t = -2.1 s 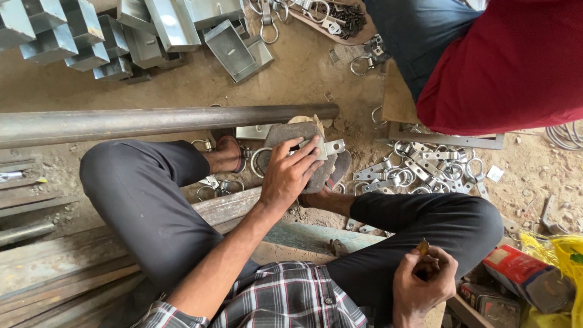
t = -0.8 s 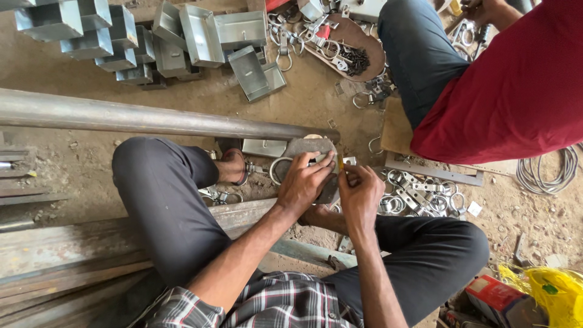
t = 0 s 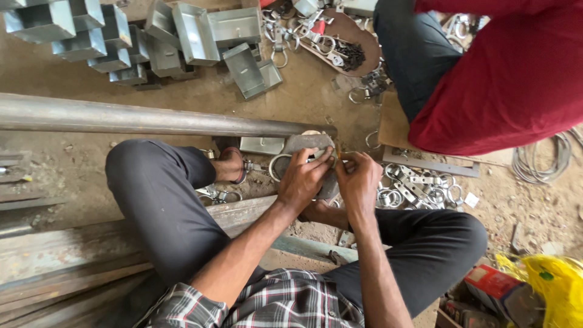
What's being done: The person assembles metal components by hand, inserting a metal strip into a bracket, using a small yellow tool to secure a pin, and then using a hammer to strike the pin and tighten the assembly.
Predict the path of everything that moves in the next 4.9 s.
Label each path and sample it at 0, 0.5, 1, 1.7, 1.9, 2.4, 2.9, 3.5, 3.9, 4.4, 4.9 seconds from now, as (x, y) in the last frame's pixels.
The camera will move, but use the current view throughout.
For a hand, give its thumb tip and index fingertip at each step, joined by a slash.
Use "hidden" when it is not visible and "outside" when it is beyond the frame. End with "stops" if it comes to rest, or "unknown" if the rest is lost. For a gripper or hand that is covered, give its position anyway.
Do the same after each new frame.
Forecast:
small yellow tool: (339, 153) (390, 221) (392, 232) (358, 169) (343, 156) (338, 157) (338, 152) (340, 159) (342, 185) (437, 239) (432, 238)
left hand: (322, 167)/(330, 158) (330, 171)/(328, 161) (327, 172)/(327, 162) (328, 173)/(329, 161) (325, 170)/(330, 159) (320, 167)/(330, 157) (320, 165)/(330, 158) (319, 164)/(331, 155) (325, 169)/(328, 159) (330, 176)/(328, 165) (327, 177)/(326, 162)
right hand: (338, 163)/(344, 160) (392, 225)/(391, 224) (382, 226)/(385, 226) (360, 182)/(362, 177) (345, 168)/(348, 165) (337, 164)/(341, 162) (339, 163)/(341, 163) (339, 165)/(341, 164) (346, 194)/(350, 190) (430, 249)/(436, 244) (429, 246)/(434, 243)

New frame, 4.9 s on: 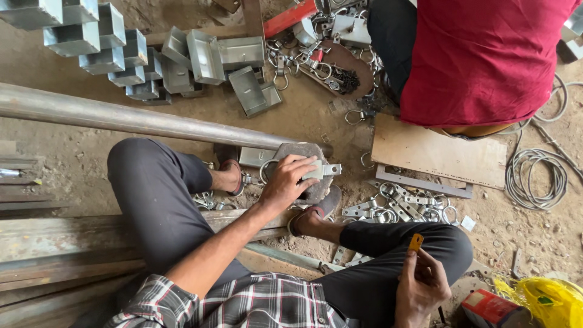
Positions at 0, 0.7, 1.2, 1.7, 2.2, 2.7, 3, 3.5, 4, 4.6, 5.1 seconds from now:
small yellow tool: (415, 242) (406, 236) (359, 184) (328, 161) (328, 155) (330, 144) (374, 194) (349, 180) (327, 161) (324, 150) (356, 190)
small square metal plate: (313, 170) (318, 167) (319, 165) (321, 160) (319, 158) (320, 161) (321, 165) (317, 164) (320, 160) (317, 157) (322, 163)
left hand: (317, 184)/(315, 170) (318, 178)/(317, 169) (318, 176)/(318, 167) (317, 172)/(320, 161) (311, 171)/(319, 163) (315, 175)/(320, 165) (321, 176)/(320, 169) (318, 175)/(318, 166) (315, 170)/(320, 161) (311, 171)/(319, 161) (321, 174)/(320, 164)
right hand: (412, 251)/(417, 248) (405, 245)/(410, 243) (359, 195)/(362, 191) (328, 169)/(331, 167) (326, 165)/(336, 160) (334, 152)/(337, 150) (376, 199)/(378, 197) (346, 187)/(354, 178) (329, 167)/(332, 162) (326, 152)/(330, 147) (383, 217)/(379, 213)

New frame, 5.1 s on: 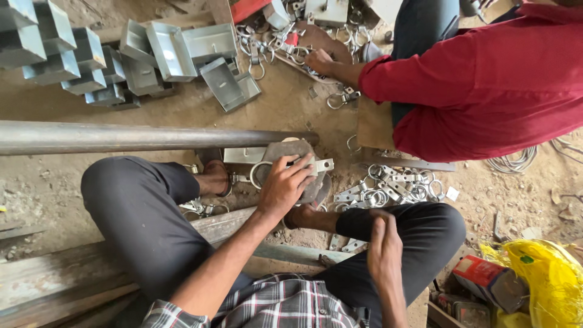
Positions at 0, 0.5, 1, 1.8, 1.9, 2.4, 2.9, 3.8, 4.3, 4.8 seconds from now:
small yellow tool: (350, 196) (390, 236) (327, 175) (319, 171) (318, 167) (318, 164) (357, 163) (398, 234) (355, 194) (321, 172)
small square metal plate: (312, 168) (308, 169) (310, 173) (313, 175) (313, 174) (313, 174) (311, 167) (303, 176) (305, 179) (311, 179)
right hand: (381, 220)/(376, 214) (386, 237)/(389, 219) (330, 178)/(333, 170) (319, 173)/(322, 165) (318, 170)/(322, 163) (317, 165)/(321, 159) (354, 171)/(358, 163) (399, 237)/(405, 228) (358, 199)/(362, 190) (323, 173)/(325, 167)

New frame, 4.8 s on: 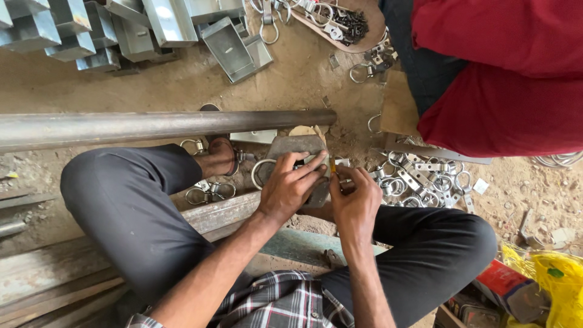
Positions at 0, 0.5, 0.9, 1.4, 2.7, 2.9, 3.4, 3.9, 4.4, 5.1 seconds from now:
small yellow tool: (332, 167) (337, 156) (331, 140) (430, 247) (410, 325) outside stops
small square metal plate: (323, 167) (325, 159) (322, 161) (320, 172) outside outside outside stops
hammer: hidden hidden hidden hidden outside outside outside outside (394, 321) (396, 311)
left hand: (320, 179)/(325, 167) (317, 176)/(327, 168) (318, 181)/(325, 173) (324, 195)/(324, 180) outside outside (276, 267)/(276, 258) (272, 278)/(272, 262) (257, 278)/(267, 276) (278, 238)/(266, 219)
right hand: (334, 174)/(337, 167) (336, 165)/(344, 157) (342, 148)/(355, 141) (432, 264)/(439, 257) outside outside outside outside (373, 316)/(387, 298) (375, 308)/(388, 292)

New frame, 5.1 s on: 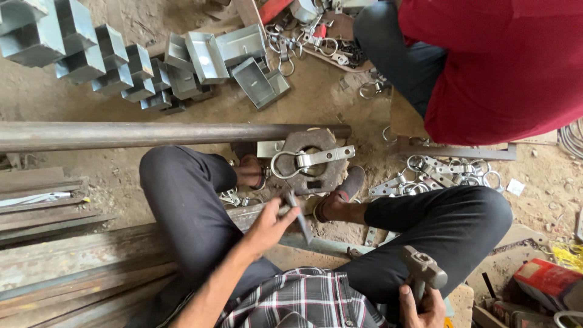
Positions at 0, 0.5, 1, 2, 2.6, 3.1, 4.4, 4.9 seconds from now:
hammer: (421, 279) (418, 285) (419, 282) (418, 285) (416, 283) (416, 284) (417, 250) (381, 222)
steel punch: (299, 217) (288, 180) (298, 166) (313, 147) (316, 148) (318, 150) (328, 152) (339, 156)
left hand: (301, 217)/(291, 204) (295, 192)/(285, 162) (305, 170)/(302, 159) (324, 150)/(323, 144) (329, 154)/(327, 146) (333, 155)/(330, 148) (340, 159)/(337, 150) (345, 161)/(338, 151)
right hand: (405, 287)/(417, 272) (404, 285)/(421, 270) (404, 285)/(418, 272) (401, 289)/(415, 275) (398, 289)/(412, 274) (395, 288)/(409, 273) (414, 256)/(402, 261) (381, 230)/(372, 235)

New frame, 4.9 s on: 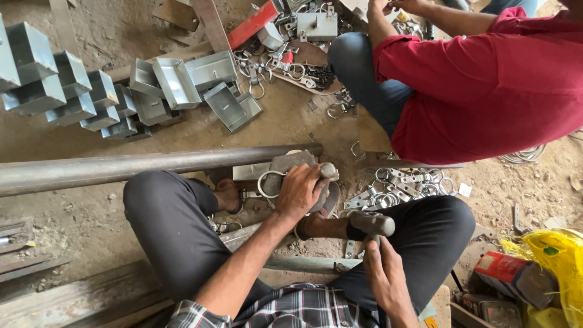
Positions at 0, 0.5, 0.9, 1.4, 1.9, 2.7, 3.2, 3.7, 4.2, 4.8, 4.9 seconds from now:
hammer: (373, 235) (413, 200) (356, 199) (425, 273) (358, 193) (356, 190) (356, 190) (357, 190) (358, 189) (373, 188) (373, 192)
steel punch: (325, 174) (328, 176) (327, 175) (290, 153) (241, 175) (297, 172) (300, 174) (301, 175) (303, 175) (311, 172) (312, 172)
left hand: (331, 179)/(324, 169) (332, 181)/(326, 174) (331, 182)/(328, 171) (300, 160)/(301, 156) (250, 183)/(249, 178) (310, 178)/(309, 173) (313, 179)/(310, 170) (314, 180)/(311, 172) (317, 180)/(314, 172) (320, 180)/(319, 170) (320, 179)/(318, 169)
right hand: (371, 242)/(362, 248) (402, 222)/(397, 223) (352, 210)/(352, 213) (416, 277)/(415, 269) (338, 200)/(346, 190) (339, 199)/(348, 194) (339, 201)/(349, 196) (341, 200)/(351, 195) (345, 203)/(347, 191) (373, 190)/(362, 195) (374, 193)/(362, 202)

